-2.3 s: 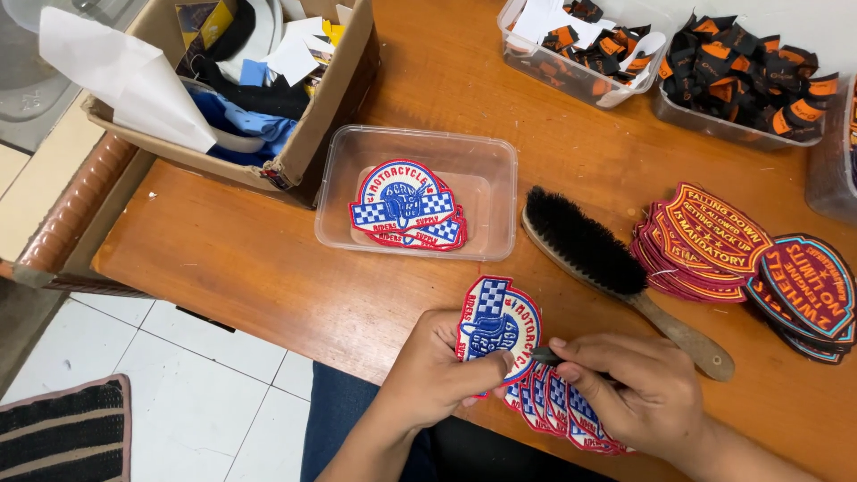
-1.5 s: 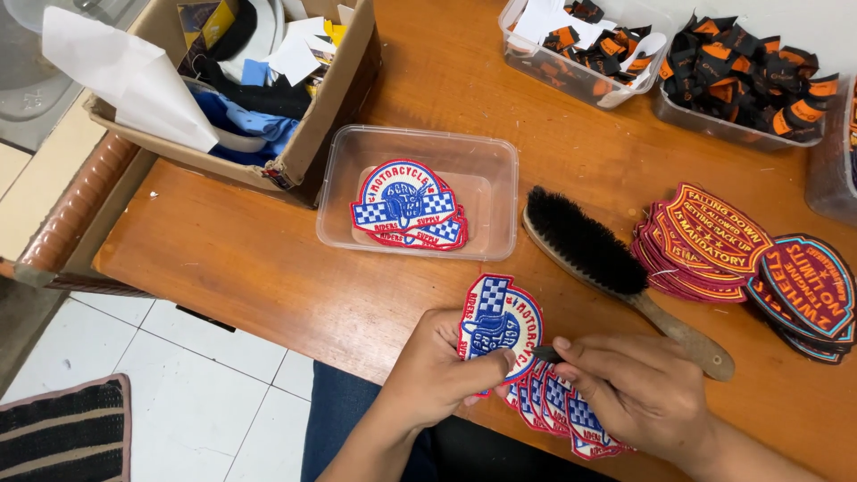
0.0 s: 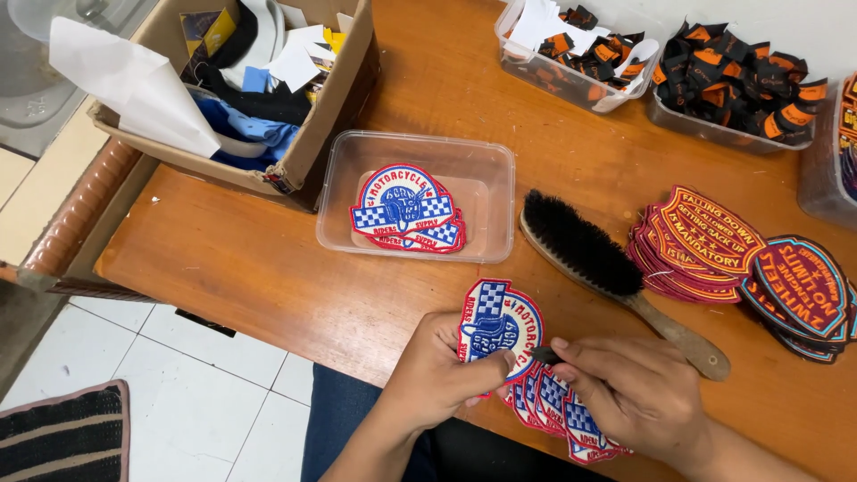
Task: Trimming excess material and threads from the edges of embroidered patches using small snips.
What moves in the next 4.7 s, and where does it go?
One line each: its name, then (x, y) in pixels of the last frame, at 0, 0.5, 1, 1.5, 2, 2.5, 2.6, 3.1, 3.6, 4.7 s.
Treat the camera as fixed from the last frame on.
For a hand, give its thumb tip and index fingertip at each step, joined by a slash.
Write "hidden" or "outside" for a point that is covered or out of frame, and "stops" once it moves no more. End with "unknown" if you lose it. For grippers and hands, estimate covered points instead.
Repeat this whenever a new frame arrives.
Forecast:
left hand: (510, 356)/(500, 383) (509, 360)/(497, 385) (510, 363)/(505, 385) (509, 368)/(501, 388) (508, 371)/(500, 392) (508, 375)/(499, 393) (507, 375)/(499, 393) (508, 371)/(495, 396) (507, 368)/(497, 391) (511, 361)/(494, 383)

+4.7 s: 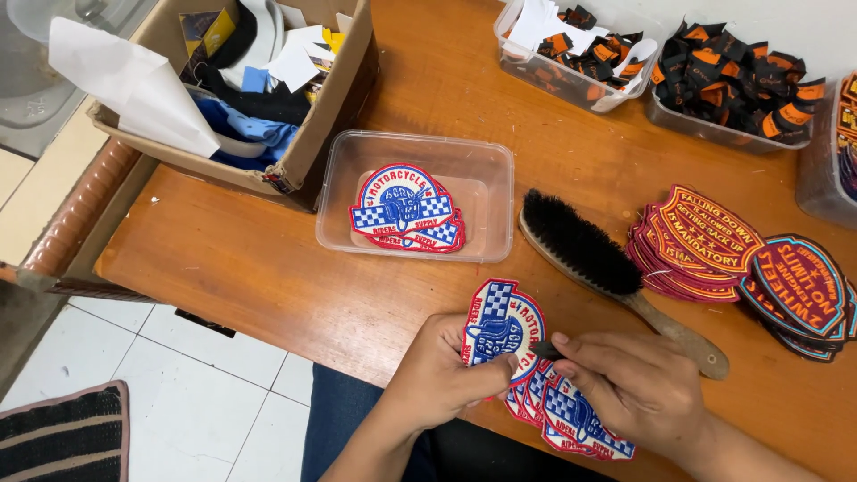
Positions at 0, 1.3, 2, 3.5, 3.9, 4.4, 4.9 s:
red, white and blue motorcycle patch: (503, 336) (504, 337) (513, 293) (584, 272) (581, 268) (594, 284) (600, 294)
small black thread snips: (550, 351) (570, 349) (598, 392) (667, 296) (667, 310) (655, 308) (647, 306)
left hand: (511, 361)/(494, 382) (510, 360)/(491, 382) (532, 307)/(527, 330) (615, 290)/(609, 290) (607, 277)/(596, 292) (615, 304)/(601, 322) (623, 318)/(620, 338)
right hand: (558, 366)/(562, 348) (573, 358)/(574, 339) (562, 432)/(594, 371) (675, 312)/(650, 277) (702, 314)/(661, 302) (681, 285)/(688, 316) (671, 284)/(690, 321)

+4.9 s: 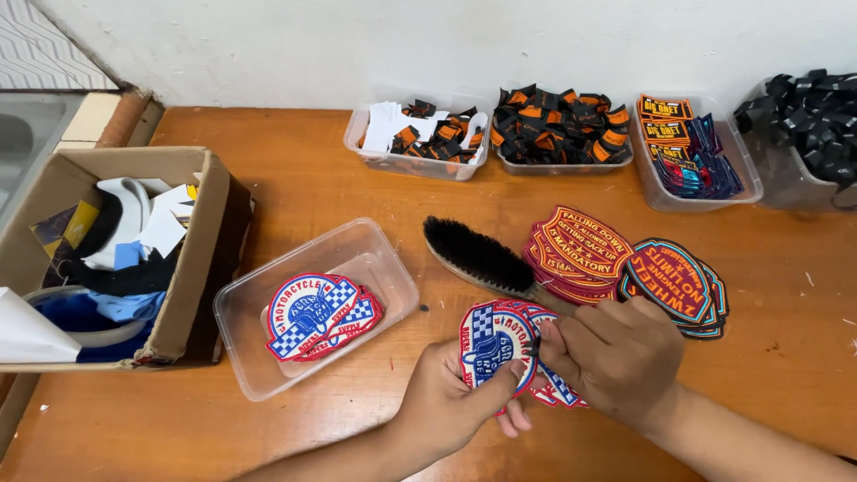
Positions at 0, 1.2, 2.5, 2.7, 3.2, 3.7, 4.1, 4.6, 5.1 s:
small black thread snips: (536, 348) (538, 349) (536, 348) (538, 352) (533, 349) (534, 348) (535, 349) (536, 351) (544, 366)
left hand: (522, 365)/(528, 384) (519, 364)/(526, 377) (523, 364)/(523, 389) (523, 365)/(526, 385) (524, 365)/(533, 371) (523, 363)/(531, 371) (524, 364)/(532, 375) (525, 369)/(534, 379) (518, 391)/(504, 419)
right hand: (544, 324)/(577, 349) (552, 323)/(580, 349) (550, 321)/(577, 349) (549, 320)/(574, 346) (549, 323)/(575, 348) (548, 324)/(577, 348) (548, 323)/(576, 347) (546, 327)/(578, 350) (553, 343)/(575, 357)

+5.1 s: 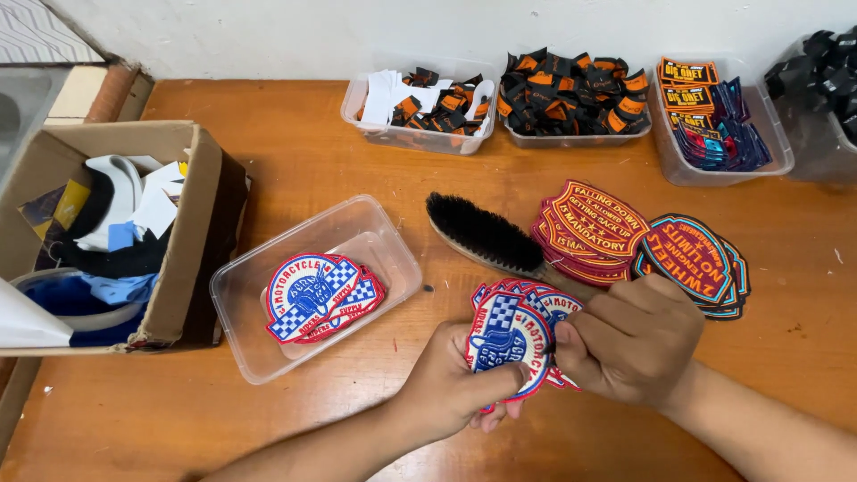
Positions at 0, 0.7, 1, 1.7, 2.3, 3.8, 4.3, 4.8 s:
small black thread snips: (552, 349) (546, 372) (544, 373) (540, 369) (582, 344) (545, 330) (549, 333) (548, 321)
left hand: (524, 374)/(510, 402) (518, 394)/(504, 410) (516, 395)/(502, 415) (514, 391)/(501, 413) (536, 364)/(517, 386) (534, 354)/(521, 397) (533, 359)/(528, 404) (527, 344)/(530, 378)
right hand: (562, 325)/(585, 340) (549, 347)/(572, 349) (548, 349)/(574, 351) (544, 347)/(574, 351) (597, 307)/(588, 337) (557, 310)/(577, 322) (562, 321)/(580, 326) (553, 349)/(540, 278)

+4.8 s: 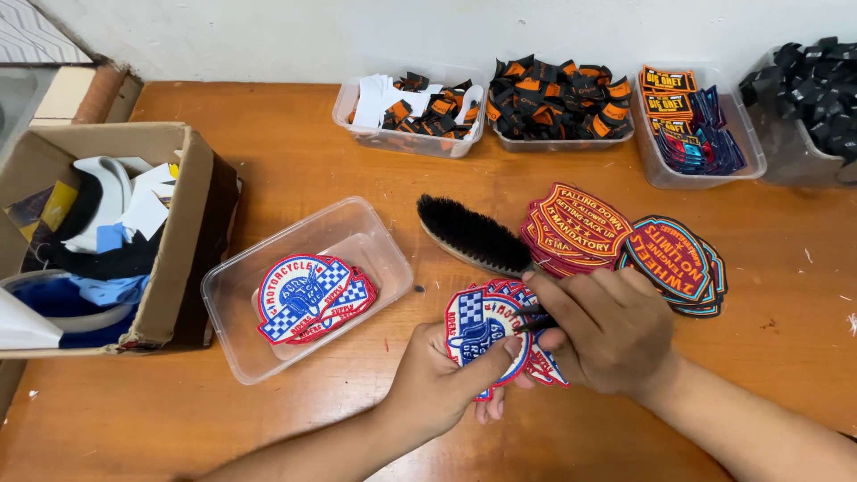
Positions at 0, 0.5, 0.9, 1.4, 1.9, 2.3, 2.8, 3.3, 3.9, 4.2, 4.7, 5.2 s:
left hand: (518, 341)/(521, 374) (508, 331)/(504, 368) (507, 326)/(500, 356) (509, 332)/(498, 370) (510, 339)/(501, 361) (510, 337)/(498, 365) (507, 334)/(494, 365) (508, 335)/(495, 365) (506, 337)/(496, 363) (510, 339)/(497, 365) (505, 329)/(490, 360) (503, 331)/(488, 363)
right hand: (542, 344)/(529, 277) (527, 327)/(522, 288) (540, 320)/(522, 296) (534, 320)/(526, 301) (533, 326)/(531, 303) (538, 322)/(532, 304) (532, 322)/(533, 305) (529, 322)/(536, 307) (529, 324)/(536, 307) (540, 328)/(534, 316) (551, 319)/(536, 288) (534, 312)/(529, 280)

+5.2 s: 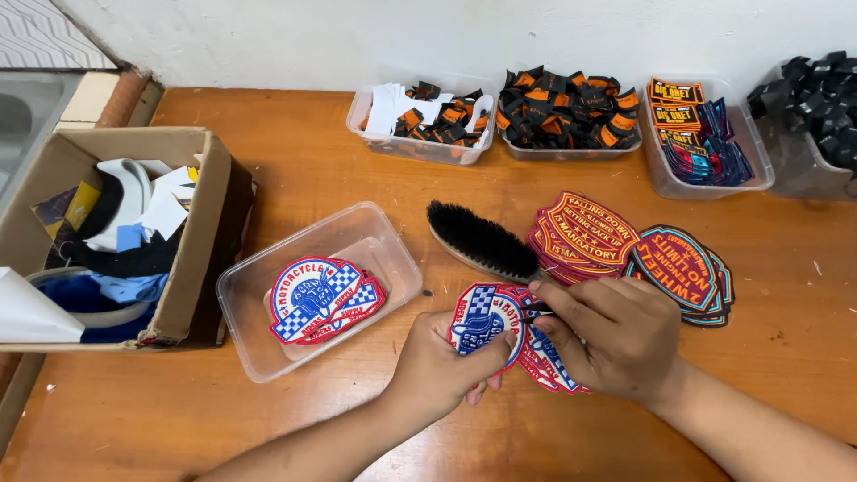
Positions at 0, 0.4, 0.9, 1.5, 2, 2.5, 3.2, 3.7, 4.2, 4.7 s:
right hand: (541, 318)/(536, 287) (538, 316)/(536, 288) (534, 329)/(530, 296) (548, 331)/(535, 304) (539, 326)/(537, 305) (535, 322)/(540, 305) (556, 326)/(546, 306) (549, 328)/(546, 302) (548, 319)/(541, 295) (542, 320)/(532, 295)

